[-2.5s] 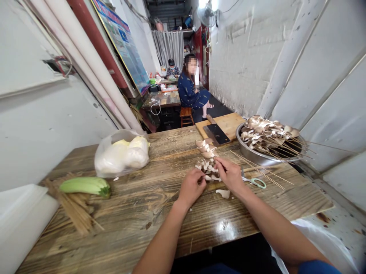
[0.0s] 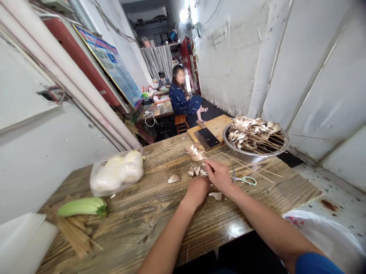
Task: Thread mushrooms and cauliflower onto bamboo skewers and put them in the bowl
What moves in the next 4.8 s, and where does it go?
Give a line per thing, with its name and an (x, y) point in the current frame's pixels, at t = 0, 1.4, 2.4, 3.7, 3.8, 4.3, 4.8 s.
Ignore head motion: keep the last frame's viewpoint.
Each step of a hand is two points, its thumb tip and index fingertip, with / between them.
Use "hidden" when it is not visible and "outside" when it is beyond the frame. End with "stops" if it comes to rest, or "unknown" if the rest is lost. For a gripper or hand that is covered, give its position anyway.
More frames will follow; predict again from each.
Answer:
bamboo skewer loaded with mushrooms: (196, 154) (185, 174) (186, 172) (183, 177) stops
left hand: (212, 186)/(213, 187) (158, 174)/(157, 174) unknown
right hand: (207, 165)/(202, 162) (198, 181)/(193, 181) (198, 179)/(194, 179) (196, 184)/(192, 184) stops

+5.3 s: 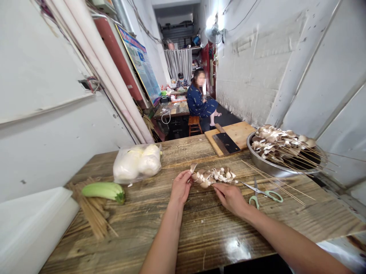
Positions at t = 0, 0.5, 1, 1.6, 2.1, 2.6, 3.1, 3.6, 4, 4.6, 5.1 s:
bamboo skewer loaded with mushrooms: (203, 180) (203, 178) (202, 180) (212, 166) (212, 167) (213, 166) (218, 157) (215, 162) (208, 171) (202, 179) (202, 177)
pale oyster mushroom piece: hidden hidden hidden (236, 206) (236, 206) (236, 206) (236, 206) (214, 186) (186, 168) (183, 168) (178, 172)
left hand: (191, 172)/(189, 171) (193, 171)/(193, 171) (194, 174)/(193, 176) (188, 175)/(187, 172) (189, 179)/(188, 181) (190, 179)/(188, 179) (232, 206)/(235, 202) (211, 187)/(210, 185) (187, 174)/(187, 173) (185, 173)/(184, 173) (184, 174)/(183, 173)
right hand: (216, 189)/(211, 188) (217, 189)/(211, 188) (216, 189)/(211, 190) (224, 178)/(219, 174) (224, 178)/(218, 175) (225, 177)/(220, 173) (229, 172)/(224, 169) (228, 175)/(222, 171) (221, 183)/(215, 179) (217, 189)/(211, 186) (217, 189)/(211, 187)

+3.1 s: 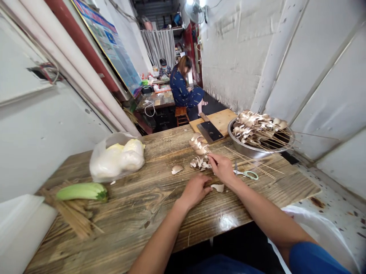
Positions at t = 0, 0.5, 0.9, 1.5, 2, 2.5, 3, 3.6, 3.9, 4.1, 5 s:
bamboo skewer loaded with mushrooms: (200, 145) (197, 150) (190, 159) (185, 167) (185, 166) (185, 166) (190, 160) (189, 159) (188, 160) (188, 160) (186, 164)
pale oyster mushroom piece: (218, 187) (197, 172) (169, 159) (166, 160) (161, 164) (165, 168) (175, 172) (188, 178) (188, 177) (188, 177) (179, 175)
left hand: (213, 189)/(215, 184) (193, 174)/(193, 172) (170, 164)/(170, 164) (168, 164)/(167, 164) (168, 165)/(166, 164) (166, 169)/(162, 165) (171, 169)/(168, 167) (190, 170)/(189, 169) (188, 168)/(189, 168) (188, 168)/(190, 169) (177, 164)/(181, 169)
right hand: (210, 158)/(206, 156) (209, 161)/(203, 158) (203, 169)/(198, 167) (199, 175)/(195, 173) (199, 175)/(194, 174) (199, 175)/(194, 173) (202, 170)/(199, 168) (202, 169)/(199, 169) (201, 171)/(198, 171) (200, 171)/(197, 171) (199, 174)/(196, 173)

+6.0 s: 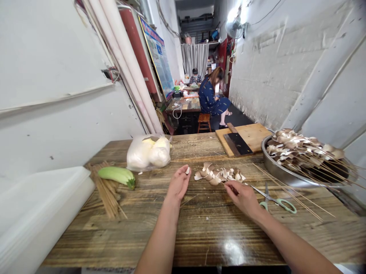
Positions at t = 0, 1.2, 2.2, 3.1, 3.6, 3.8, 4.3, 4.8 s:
bamboo skewer loaded with mushrooms: (212, 175) (208, 179) (229, 158) (224, 166) (214, 173) (213, 173) (212, 174) (210, 175)
pale oyster mushroom piece: (188, 170) (189, 173) hidden (203, 162) (193, 163) (191, 164) (195, 162) (189, 168)
left hand: (189, 176)/(185, 166) (196, 175)/(194, 173) unknown
right hand: (227, 187)/(225, 188) (225, 190)/(221, 191) (242, 172)/(240, 172) (236, 178)/(233, 178) (230, 185)/(227, 184) (229, 186)/(226, 185) (228, 186)/(225, 186) (227, 187)/(224, 188)

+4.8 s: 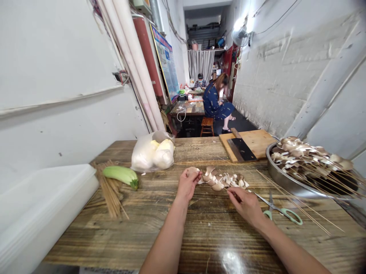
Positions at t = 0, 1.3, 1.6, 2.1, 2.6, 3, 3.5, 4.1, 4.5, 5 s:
bamboo skewer loaded with mushrooms: (213, 180) (213, 180) (213, 180) (213, 181) (213, 181) (213, 181) (215, 174) (284, 139) (308, 141) (308, 139)
pale oyster mushroom piece: (193, 171) (201, 173) (202, 174) (202, 175) (202, 174) (203, 175) hidden hidden hidden hidden
left hand: (199, 171)/(195, 170) (201, 171)/(200, 170) (202, 171)/(202, 171) (203, 172)/(202, 171) (203, 173)/(203, 172) (206, 175)/(205, 175) (198, 168)/(198, 172) (202, 177)/(199, 185) stops
right hand: (231, 193)/(227, 193) (230, 193)/(227, 194) (230, 193)/(227, 193) (230, 193)/(227, 193) (230, 194)/(227, 194) (230, 195)/(227, 194) (234, 189)/(230, 188) (319, 159)/(311, 161) (337, 150)/(336, 154) (336, 150)/(336, 154)

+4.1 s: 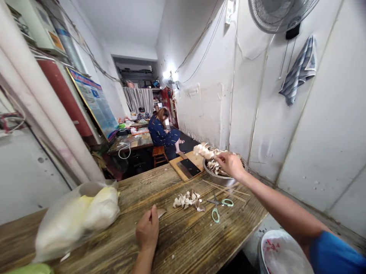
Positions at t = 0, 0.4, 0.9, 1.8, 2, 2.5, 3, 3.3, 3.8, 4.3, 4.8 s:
bamboo skewer loaded with mushrooms: (205, 151) (219, 148) (219, 147) (220, 153) (218, 151) stops
bare bamboo skewer: hidden hidden hidden hidden hidden hidden hidden (211, 180) (159, 203) (165, 198) (173, 189)
small white-stemmed mushroom piece: hidden hidden hidden hidden hidden hidden (148, 223) (149, 222) (143, 214) (138, 205) (147, 204)
left hand: (156, 208)/(156, 219) (156, 208)/(156, 218) (157, 208)/(157, 218) (156, 209)/(156, 218) (155, 208)/(155, 218) (144, 211)/(145, 209) (136, 215)/(138, 211) (148, 218)/(147, 218) (142, 211)/(142, 212) (140, 207)/(139, 207) (148, 206)/(148, 206)
right hand: (219, 159)/(218, 161) (229, 150)/(230, 152) (228, 150)/(231, 152) (228, 156)/(231, 157) (215, 183)/(218, 184) (235, 194)/(234, 196) (233, 192)/(235, 196) (226, 193)/(227, 195) (177, 205)/(175, 212) (176, 206)/(173, 203) (176, 207)/(174, 210)

